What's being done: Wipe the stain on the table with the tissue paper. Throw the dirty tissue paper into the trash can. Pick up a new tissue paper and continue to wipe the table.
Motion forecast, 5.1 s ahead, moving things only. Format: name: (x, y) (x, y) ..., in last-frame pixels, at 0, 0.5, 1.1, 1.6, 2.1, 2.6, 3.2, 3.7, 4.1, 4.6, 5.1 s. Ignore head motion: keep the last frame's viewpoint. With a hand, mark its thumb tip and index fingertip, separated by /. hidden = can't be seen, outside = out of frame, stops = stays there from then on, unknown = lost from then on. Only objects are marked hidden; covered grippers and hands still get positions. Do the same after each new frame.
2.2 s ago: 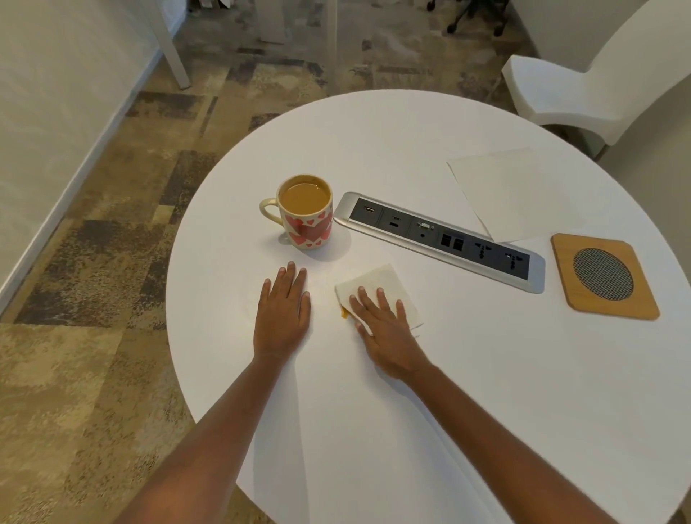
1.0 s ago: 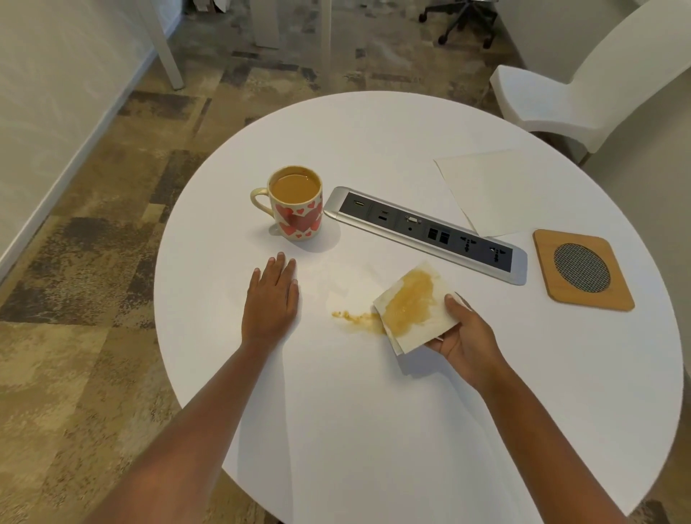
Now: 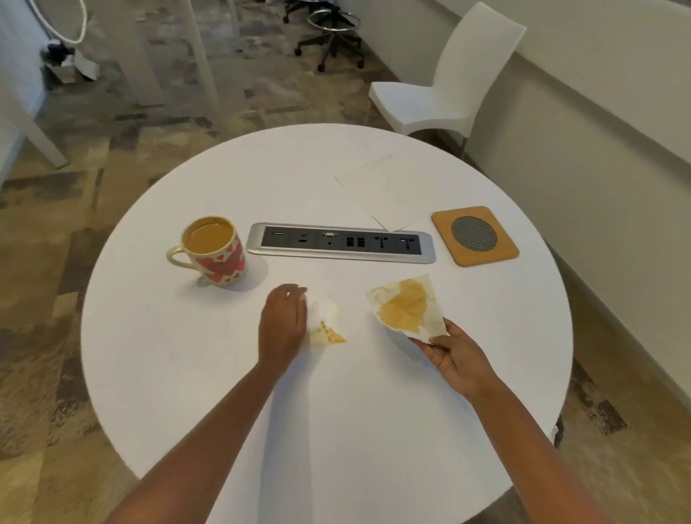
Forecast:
heavily stained folded tissue: (407, 308) (601, 328) outside (620, 372) (561, 380) (593, 375) (593, 375) hidden hidden hidden hidden
white tissue sheet: (385, 191) (385, 191) (385, 191) (385, 191) (385, 191) (385, 191) (385, 191) (385, 191) (385, 191) (391, 181) (415, 147)
left hand: (299, 299)/(302, 295) (506, 327)/(520, 339) (600, 424)/(584, 405) (514, 396)/(506, 369) (486, 393)/(486, 375) (508, 386)/(504, 364) (609, 319)/(606, 291) (436, 232)/(432, 207) (397, 222)/(388, 210) (390, 187)/(387, 188) (374, 173)/(332, 145)
right hand: (427, 338)/(422, 316) (559, 368)/(564, 343) outside/(684, 415) (554, 382)/(543, 360) (485, 395)/(486, 384) (510, 383)/(511, 364) (600, 306)/(588, 291) (489, 233)/(479, 219) (426, 225)/(413, 211) (412, 204)/(406, 178) (475, 126)/(467, 122)

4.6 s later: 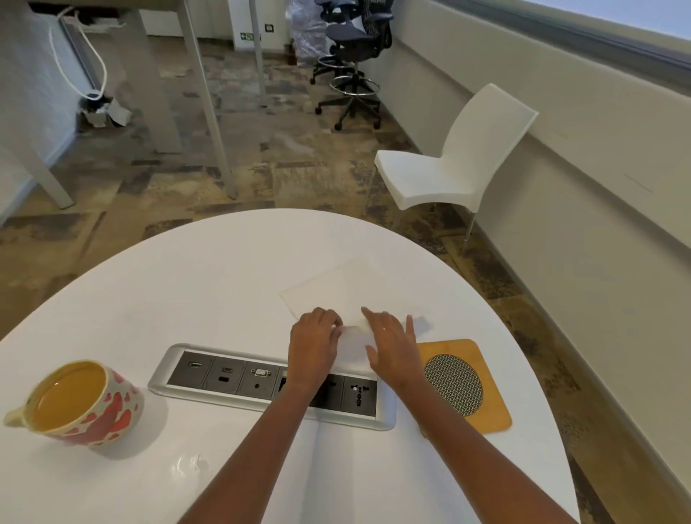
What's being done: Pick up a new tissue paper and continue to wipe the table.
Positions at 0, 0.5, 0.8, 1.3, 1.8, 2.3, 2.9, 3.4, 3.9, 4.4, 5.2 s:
white tissue sheet: (351, 299) (367, 282) (376, 339) (391, 440) (341, 485) (282, 500) (229, 509) (229, 511) (304, 441) (304, 515) (189, 460)
left hand: (338, 320)/(338, 318) (300, 325)/(249, 282) (316, 366)/(297, 330) (381, 504)/(392, 465) outside/(367, 519) (232, 506)/(257, 498) outside/(204, 513) (185, 499)/(197, 460) (163, 460)/(173, 422) outside/(101, 499) outside/(82, 475)
right hand: (370, 339)/(365, 303) (435, 283)/(426, 273) (469, 338)/(456, 329) (433, 496)/(414, 447) outside/(342, 497) outside/(308, 482) (243, 514)/(230, 496) (264, 484)/(226, 490) (296, 462)/(301, 432) outside/(284, 503) (146, 502)/(156, 451)

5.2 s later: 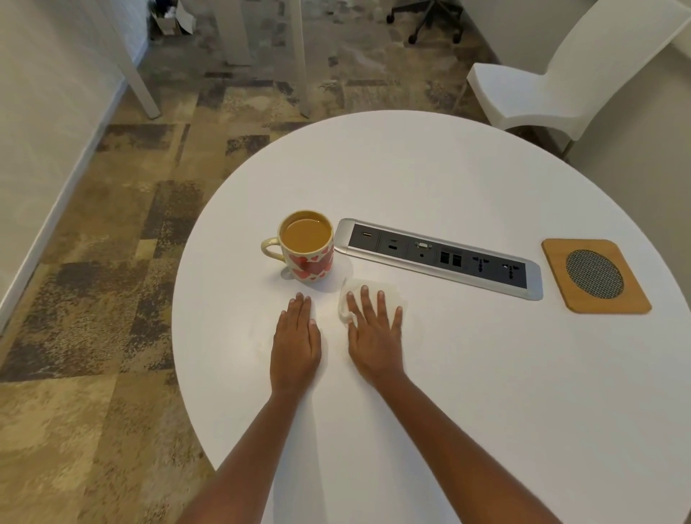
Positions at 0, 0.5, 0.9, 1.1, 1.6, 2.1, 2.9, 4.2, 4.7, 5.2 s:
white tissue sheet: (369, 304) (457, 315) (429, 299) (430, 296) (351, 324) (382, 389) (427, 324) (395, 337) (379, 290) (362, 354)
left hand: (309, 322)/(304, 298) (309, 322)/(306, 301) (310, 322)/(306, 301) (311, 321)/(306, 301) (296, 322)/(303, 299) (297, 323)/(303, 301) (303, 323)/(306, 304) (305, 325)/(310, 309) (304, 325)/(309, 306) (315, 347)/(318, 324)
right hand: (353, 321)/(351, 291) (476, 294)/(453, 306) (434, 294)/(435, 292) (425, 296)/(434, 283) (350, 331)/(344, 312) (391, 379)/(380, 387) (442, 315)/(444, 302) (412, 364)/(412, 351) (369, 286)/(375, 290) (359, 363)/(345, 346)

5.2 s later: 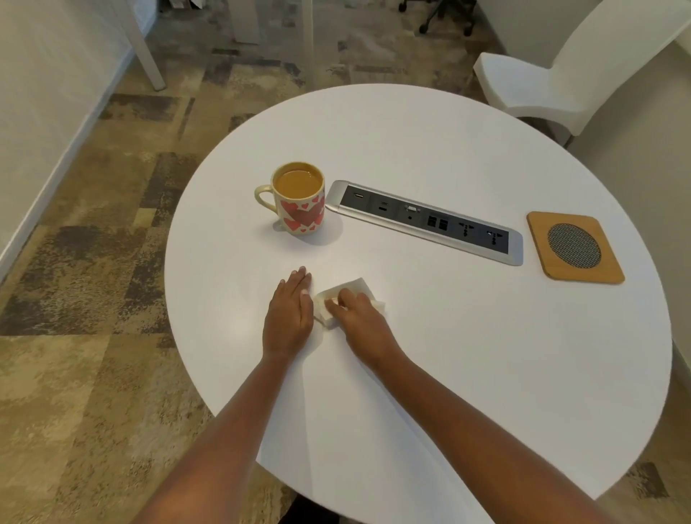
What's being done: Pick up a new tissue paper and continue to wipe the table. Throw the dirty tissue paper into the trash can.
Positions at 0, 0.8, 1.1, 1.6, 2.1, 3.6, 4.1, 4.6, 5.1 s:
white tissue sheet: (345, 301) (459, 340) (445, 345) (357, 303) (301, 327) outside (602, 491) (530, 468) (557, 475)
left hand: (300, 290)/(306, 273) (304, 334)/(307, 311) (288, 319)/(295, 301) (263, 273)/(269, 252) (268, 275)/(274, 254) outside (568, 458)/(573, 436) (524, 460)/(534, 436) (555, 466)/(564, 442)
right hand: (342, 308)/(330, 295) (467, 356)/(459, 366) (452, 354)/(445, 363) (345, 313)/(351, 307) (302, 333)/(295, 322) outside (607, 494)/(597, 483) (527, 476)/(521, 469) (557, 492)/(548, 475)

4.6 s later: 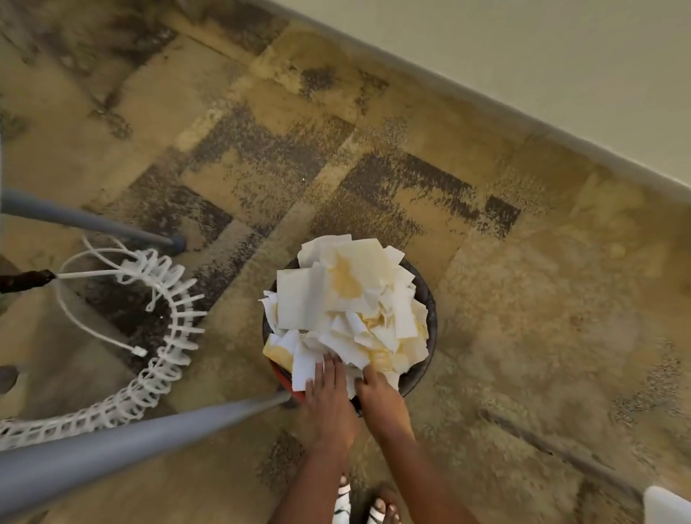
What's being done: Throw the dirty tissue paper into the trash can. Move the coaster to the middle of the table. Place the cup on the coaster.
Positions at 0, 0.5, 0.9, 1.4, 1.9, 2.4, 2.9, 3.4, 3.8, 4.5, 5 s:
left hand: (343, 391)/(332, 347) (351, 385)/(341, 338) (383, 331)/(373, 226) unknown
right hand: (368, 394)/(362, 387) (387, 402)/(371, 384) (440, 317)/(404, 240) unknown

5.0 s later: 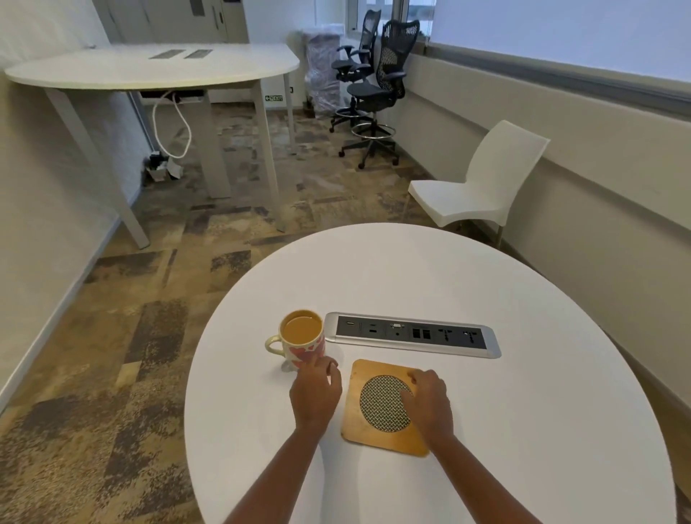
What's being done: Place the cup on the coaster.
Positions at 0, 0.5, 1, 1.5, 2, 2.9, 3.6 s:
mug with red hearts: (302, 338) (305, 340) (304, 342) (308, 342) (356, 351) (384, 384) (382, 385)
left hand: (332, 367)/(332, 360) (262, 345)/(259, 332) (264, 343)/(269, 334) (266, 345)/(277, 337) (318, 351)/(324, 344) (351, 385)/(357, 377) (353, 403)/(339, 385)
right hand: (404, 385)/(410, 369) (295, 350)/(321, 302) (283, 349)/(307, 309) (289, 348)/(312, 314) (340, 357)/(364, 320) (370, 395)/(397, 348) (382, 410)/(414, 347)

